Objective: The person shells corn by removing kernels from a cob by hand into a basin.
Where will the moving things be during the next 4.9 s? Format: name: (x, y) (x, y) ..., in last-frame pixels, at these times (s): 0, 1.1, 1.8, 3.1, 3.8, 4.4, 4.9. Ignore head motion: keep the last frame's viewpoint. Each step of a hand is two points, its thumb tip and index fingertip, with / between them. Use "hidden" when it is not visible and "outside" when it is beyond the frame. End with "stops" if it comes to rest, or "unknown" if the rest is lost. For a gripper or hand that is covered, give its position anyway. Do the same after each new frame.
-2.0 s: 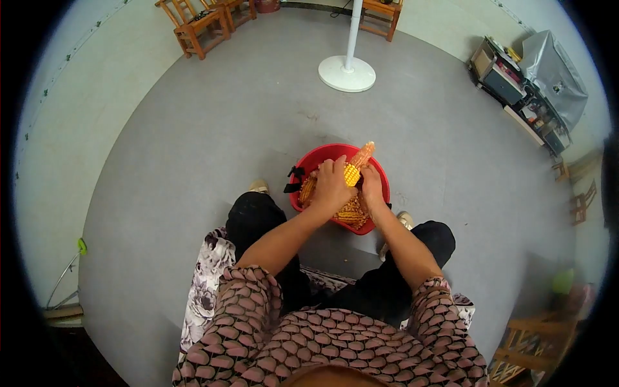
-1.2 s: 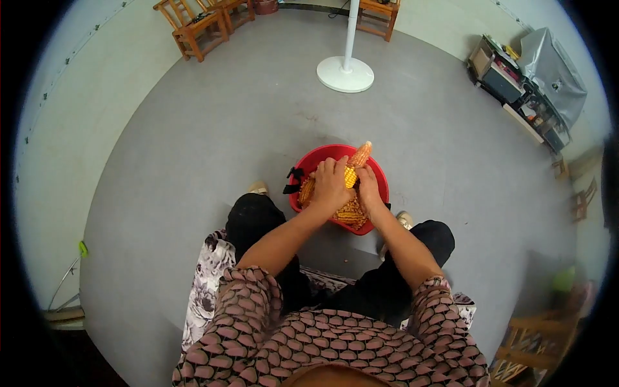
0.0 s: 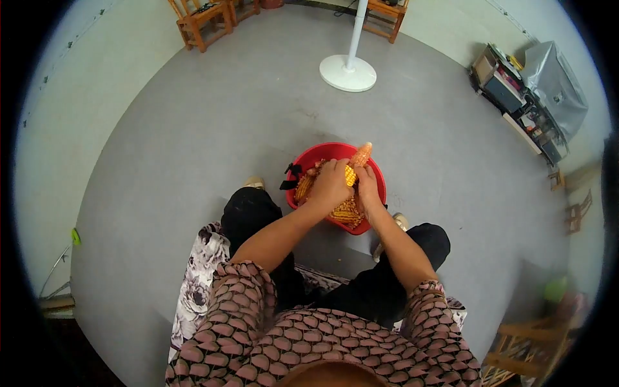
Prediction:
left hand: (348, 185)/(345, 161) (350, 188)/(345, 159) (351, 188)/(347, 162) (350, 179)/(346, 162) (354, 181)/(353, 163) (350, 186)/(351, 164) (345, 171)/(352, 163)

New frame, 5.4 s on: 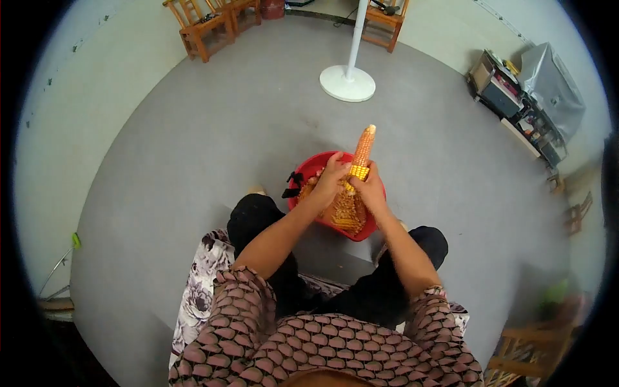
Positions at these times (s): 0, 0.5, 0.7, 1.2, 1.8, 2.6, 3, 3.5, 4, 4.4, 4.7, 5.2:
partly shelled corn cob: (361, 160) (353, 144) (359, 153) (361, 160) (358, 161) (356, 161) (357, 157) stops
left hand: (347, 164)/(347, 156) (357, 152)/(358, 155) (361, 157)/(364, 162) (358, 169)/(361, 174) (352, 170)/(352, 172) (361, 162)/(363, 167) (360, 181)/(352, 166) (355, 176)/(351, 162) (355, 175)/(355, 165) (355, 174)/(360, 166) stops
right hand: (351, 176)/(357, 161) (352, 164)/(360, 148) (357, 173)/(365, 158) (360, 179)/(370, 163) (351, 179)/(362, 165) (365, 168)/(363, 165) (361, 165)/(363, 165) (362, 159)/(359, 161) (360, 157)/(355, 158) (360, 159)/(356, 159) (366, 156)/(361, 155) (363, 161)/(357, 153)

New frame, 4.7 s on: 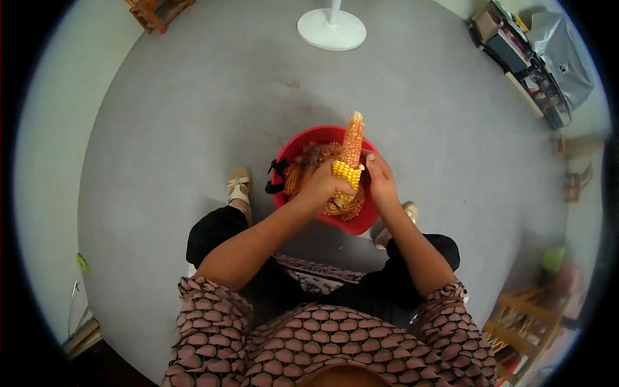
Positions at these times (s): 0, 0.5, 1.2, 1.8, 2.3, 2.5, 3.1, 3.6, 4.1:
partly shelled corn cob: (350, 159) (350, 160) (348, 158) (349, 158) (345, 148) (345, 151) (350, 152) (349, 150) (343, 146)
left hand: (351, 187)/(356, 169) (349, 188)/(357, 168) (346, 189)/(356, 167) (346, 190)/(354, 163) (340, 184)/(335, 159) (344, 186)/(337, 160) (347, 187)/(343, 162) (347, 184)/(338, 160) (344, 177)/(332, 157)
right hand: (365, 157)/(357, 151) (361, 169)/(353, 153) (365, 165)/(354, 152) (362, 163)/(360, 164) (364, 166)/(362, 167) (355, 167)/(354, 165) (362, 158)/(358, 165) (356, 162)/(359, 165) (356, 168)/(358, 162)

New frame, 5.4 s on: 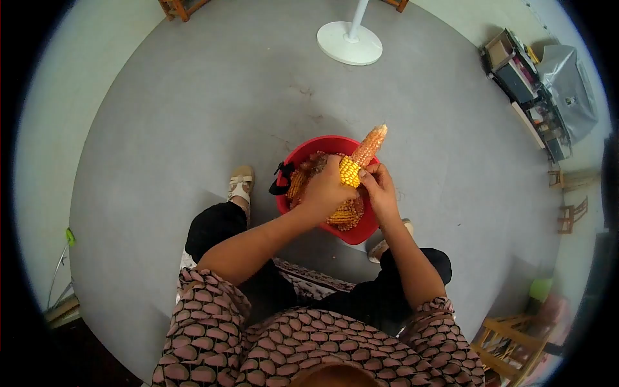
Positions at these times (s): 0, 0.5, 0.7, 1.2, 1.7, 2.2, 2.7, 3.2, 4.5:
right hand: (363, 171)/(363, 173) (369, 177)/(362, 172) (366, 180)/(360, 173) (361, 168)/(358, 163) (368, 175)/(356, 166) (363, 173)/(356, 161) (361, 172)/(355, 157) (369, 162)/(354, 158) (364, 155)/(351, 155)

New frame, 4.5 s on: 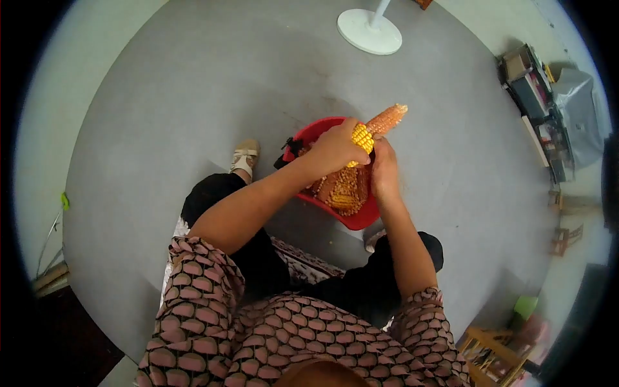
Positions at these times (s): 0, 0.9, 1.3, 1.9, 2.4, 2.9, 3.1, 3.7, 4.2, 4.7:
right hand: (379, 135)/(364, 134) (376, 144)/(363, 141) (370, 140)/(358, 136) (374, 142)/(361, 133) (370, 136)/(361, 139) (378, 139)/(365, 139) (371, 142)/(358, 137) (369, 143)/(362, 141) (376, 145)/(365, 137) (380, 142)/(365, 135)

